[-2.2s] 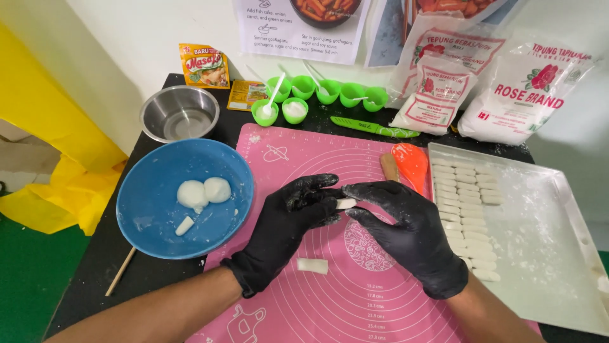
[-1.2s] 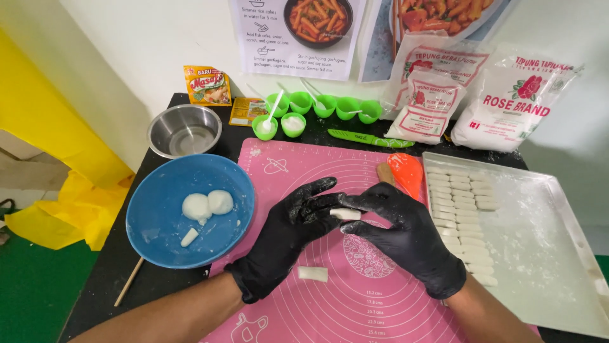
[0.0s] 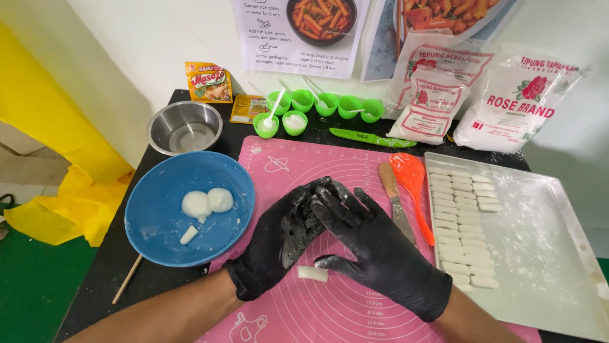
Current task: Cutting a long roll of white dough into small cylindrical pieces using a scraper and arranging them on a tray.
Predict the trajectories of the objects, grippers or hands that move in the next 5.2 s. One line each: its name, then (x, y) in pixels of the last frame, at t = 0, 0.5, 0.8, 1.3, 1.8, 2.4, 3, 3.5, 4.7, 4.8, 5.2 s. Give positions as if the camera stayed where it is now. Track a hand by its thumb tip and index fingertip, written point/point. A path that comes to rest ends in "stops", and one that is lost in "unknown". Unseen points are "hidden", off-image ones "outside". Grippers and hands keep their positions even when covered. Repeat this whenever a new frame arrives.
small white dough cylinder: (342, 197) (336, 196) (333, 197) (333, 200) (333, 204) (330, 200) (329, 211) (329, 211) (337, 223) stops
left hand: (300, 194)/(324, 183) (298, 188)/(336, 189) (297, 188)/(336, 187) (296, 186)/(331, 190) (303, 189)/(340, 186) (299, 188)/(334, 189) (329, 209)/(341, 193) (329, 209)/(341, 191) (329, 220)/(339, 192) (331, 218)/(342, 198) (336, 221)/(342, 185)
right hand: (318, 263)/(315, 203) (327, 241)/(336, 181) (325, 244)/(333, 185) (312, 270)/(309, 206) (340, 225)/(348, 183) (326, 247)/(331, 183) (376, 199)/(371, 202) (371, 199)/(362, 190) (337, 243)/(335, 199) stops

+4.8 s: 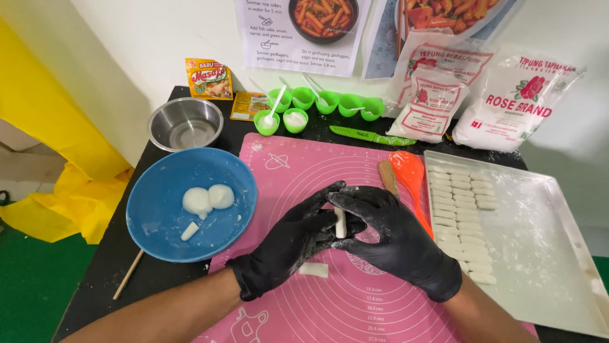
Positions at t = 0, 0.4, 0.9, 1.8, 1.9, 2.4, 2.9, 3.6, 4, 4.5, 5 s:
small white dough cylinder: (341, 222) (341, 221) (340, 220) (322, 202) (324, 200) (323, 207) (324, 206) (329, 206) (329, 213) (334, 211) (329, 200)
left hand: (332, 214)/(343, 195) (338, 217)/(344, 182) (335, 215)/(343, 183) (301, 194)/(327, 179) (297, 196)/(323, 185) (304, 200)/(327, 190) (301, 196)/(326, 182) (303, 189)/(336, 177) (311, 189)/(347, 189) (316, 190)/(343, 215) (306, 184)/(344, 195)
right hand: (338, 243)/(335, 198) (338, 241)/(339, 200) (338, 242)/(340, 199) (316, 254)/(320, 190) (319, 252)/(330, 185) (321, 249)/(330, 190) (316, 256)/(319, 192) (339, 222)/(345, 187) (342, 229)/(331, 207) (348, 227)/(339, 197) (335, 240)/(329, 191)

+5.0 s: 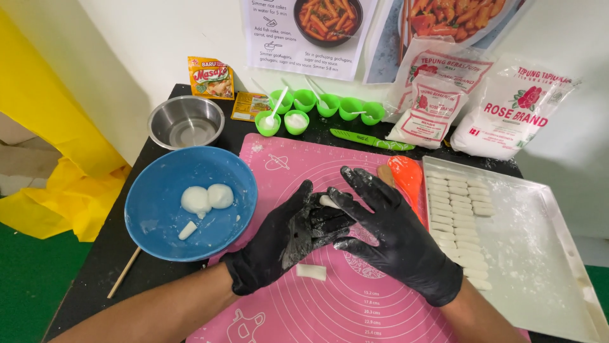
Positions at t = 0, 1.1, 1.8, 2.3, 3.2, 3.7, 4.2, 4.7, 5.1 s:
small white dough cylinder: (330, 202) (339, 206) (339, 212) (339, 216) (351, 218) (355, 220) (346, 216) stops
left hand: (308, 186)/(345, 197) (302, 185)/(334, 177) (316, 198)/(335, 188) (318, 201)/(338, 188) (336, 214)/(347, 185) (341, 216)/(348, 185) (328, 210)/(338, 181) (334, 215)/(340, 181) (332, 216)/(341, 184)
right hand: (336, 242)/(332, 193) (347, 218)/(350, 193) (345, 222)/(343, 200) (343, 227)/(344, 197) (346, 229)/(348, 198) (347, 228)/(350, 201) (355, 217)/(353, 195) (360, 219)/(347, 203) (351, 220)/(349, 196)

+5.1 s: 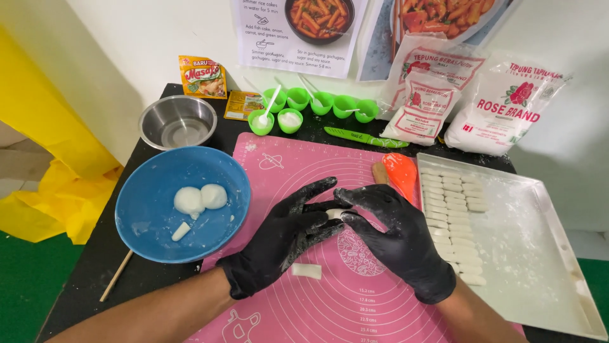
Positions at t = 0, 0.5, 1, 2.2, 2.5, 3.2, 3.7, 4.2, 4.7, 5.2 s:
small white dough cylinder: (338, 213) (339, 210) (338, 214) (489, 205) (481, 213) stops
left hand: (326, 214)/(335, 181) (322, 207)/(334, 178) (320, 209)/(331, 174) (314, 207)/(325, 185) (312, 207)/(325, 188) (313, 207)/(328, 192) stops
right hand: (345, 217)/(343, 193) (345, 219)/(348, 191) (341, 225)/(336, 202) (481, 209)/(478, 195) (478, 225)/(476, 204) (480, 229)/(479, 208) (480, 226)/(477, 209) (488, 224)/(481, 208) (485, 229)/(486, 209) (489, 221)/(487, 209)

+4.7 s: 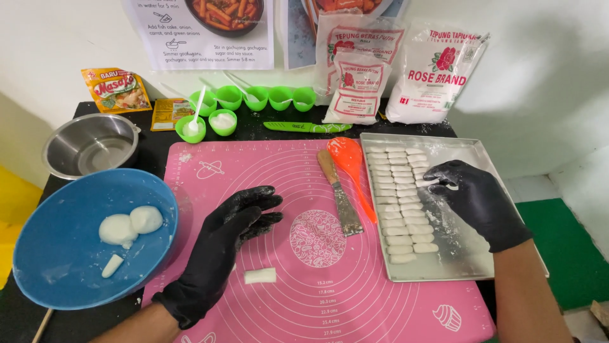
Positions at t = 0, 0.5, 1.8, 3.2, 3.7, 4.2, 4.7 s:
right hand: (432, 194)/(428, 175) (434, 186)/(430, 176) (439, 178)/(435, 161) (427, 168)/(422, 153) (421, 173)/(421, 146) (421, 163)/(414, 144) (420, 158)/(413, 147)

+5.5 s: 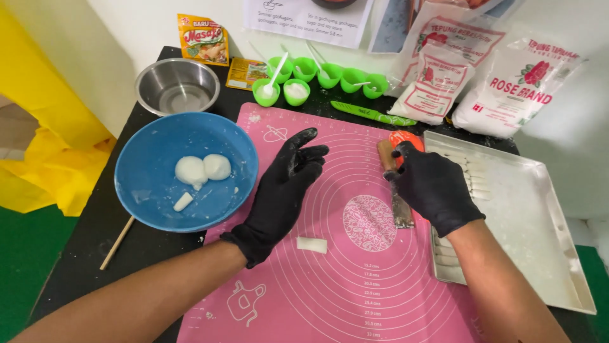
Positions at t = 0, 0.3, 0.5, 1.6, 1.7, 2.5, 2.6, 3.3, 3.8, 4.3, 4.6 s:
metal scraper with wooden handle: (394, 182) (380, 186) (352, 170) (322, 187) (328, 175) (353, 165) (359, 159) (328, 184) (355, 171) (353, 178) (371, 152)
right hand: (387, 174)/(395, 154) (373, 176)/(375, 157) (353, 170)/(355, 158) (321, 183)/(325, 171) (326, 172)/(331, 161) (352, 163)/(358, 154) (358, 158)/(365, 150) (329, 183)/(335, 173) (355, 170)/(358, 161) (352, 174)/(355, 165) (378, 149)/(383, 144)

